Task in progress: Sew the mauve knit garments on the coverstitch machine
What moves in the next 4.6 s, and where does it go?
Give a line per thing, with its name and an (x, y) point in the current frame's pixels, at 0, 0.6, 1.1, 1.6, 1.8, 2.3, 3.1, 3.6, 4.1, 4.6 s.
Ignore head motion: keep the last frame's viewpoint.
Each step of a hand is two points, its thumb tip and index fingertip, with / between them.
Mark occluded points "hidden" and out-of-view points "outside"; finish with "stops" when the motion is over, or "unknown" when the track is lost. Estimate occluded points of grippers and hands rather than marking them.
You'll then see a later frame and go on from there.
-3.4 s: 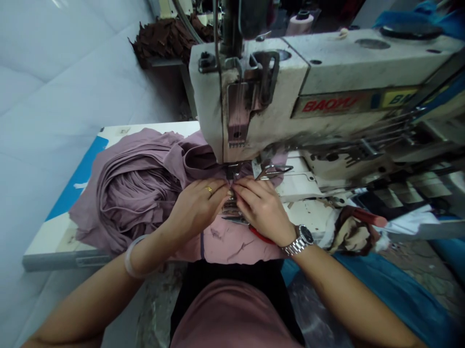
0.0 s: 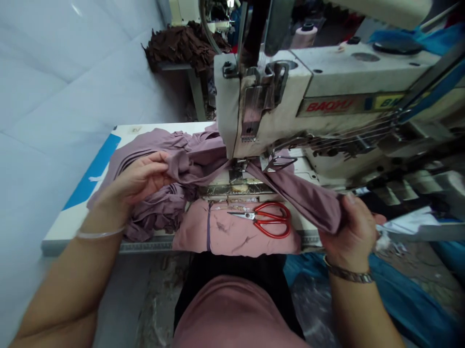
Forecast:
mauve knit fabric band: (251, 167) (228, 162) (224, 176) (223, 174) (223, 174) (222, 172) (222, 165) (227, 169) (222, 161) (221, 160)
left hand: (173, 170)/(176, 169) (152, 183)/(147, 187) (225, 196)/(233, 191) (228, 200)/(237, 184) (229, 202)/(238, 184) (228, 200)/(238, 184) (229, 194)/(236, 180) (233, 195)/(236, 190) (236, 190)/(236, 180) (235, 188)/(235, 178)
right hand: (343, 197)/(344, 206) (353, 197)/(348, 214) (266, 198)/(256, 182) (250, 200)/(244, 187) (249, 201)/(243, 186) (247, 203)/(239, 190) (242, 194)/(238, 178) (243, 195)/(237, 187) (243, 182)/(237, 178) (248, 188)/(238, 178)

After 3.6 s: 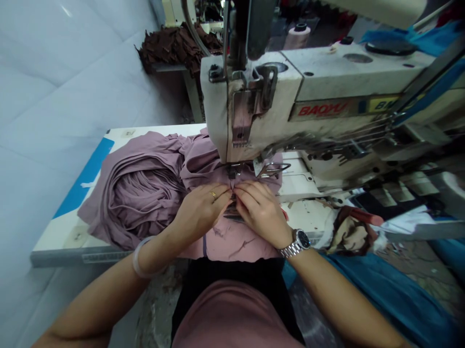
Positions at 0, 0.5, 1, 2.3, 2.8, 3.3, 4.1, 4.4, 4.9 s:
mauve knit fabric band: (222, 174) (217, 165) (215, 165) hidden hidden hidden hidden hidden hidden
mauve knit fabric band: hidden hidden hidden hidden (219, 164) (217, 175) stops
left hand: (229, 200)/(231, 195) (231, 195)/(231, 185) (230, 193)/(230, 182) unknown
right hand: (238, 201)/(232, 192) (238, 186)/(233, 183) (244, 192)/(234, 182) unknown

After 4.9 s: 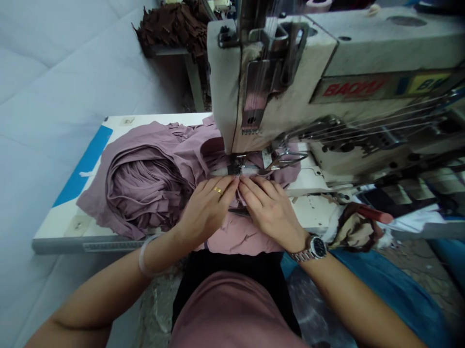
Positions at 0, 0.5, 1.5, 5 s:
left hand: (228, 199)/(238, 181) (228, 194)/(237, 178) (230, 192)/(235, 185) (135, 118)/(159, 111)
right hand: (247, 200)/(239, 185) (243, 197)/(239, 179) (242, 190)/(237, 182) unknown

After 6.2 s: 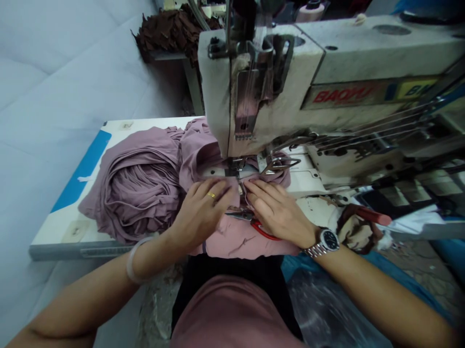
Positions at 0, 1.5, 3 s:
right hand: (255, 205)/(248, 199) (243, 206)/(235, 193) (240, 193)/(234, 184)

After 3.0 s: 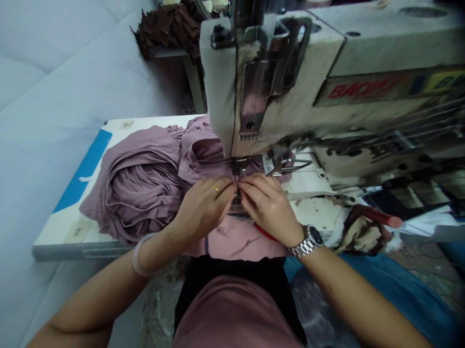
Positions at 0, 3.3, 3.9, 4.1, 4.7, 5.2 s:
mauve knit fabric band: hidden (221, 162) (220, 173) (223, 176) (217, 173) (217, 170)
right hand: (243, 194)/(237, 185) (301, 203)/(287, 194) (261, 199)/(254, 178) (259, 204)/(251, 186) (245, 202)/(240, 184) (241, 204)/(238, 184)

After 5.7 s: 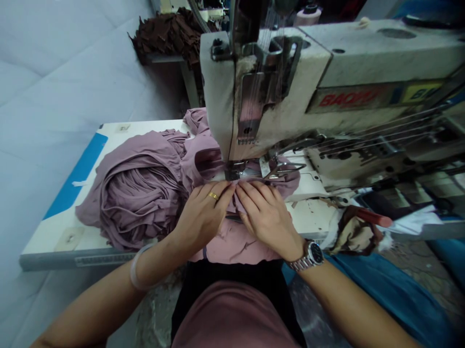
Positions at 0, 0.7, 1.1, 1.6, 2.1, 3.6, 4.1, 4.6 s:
mauve knit fabric band: hidden hidden hidden hidden hidden (191, 140) (212, 159) (218, 170)
left hand: (225, 204)/(234, 187) (226, 199)/(233, 184) (225, 204)/(234, 196) (224, 192)/(232, 183) (223, 190)/(233, 182) (200, 120)/(200, 120) unknown
right hand: (240, 209)/(236, 188) (238, 199)/(235, 181) (243, 202)/(236, 194) (243, 192)/(235, 181) (248, 193)/(237, 181) unknown

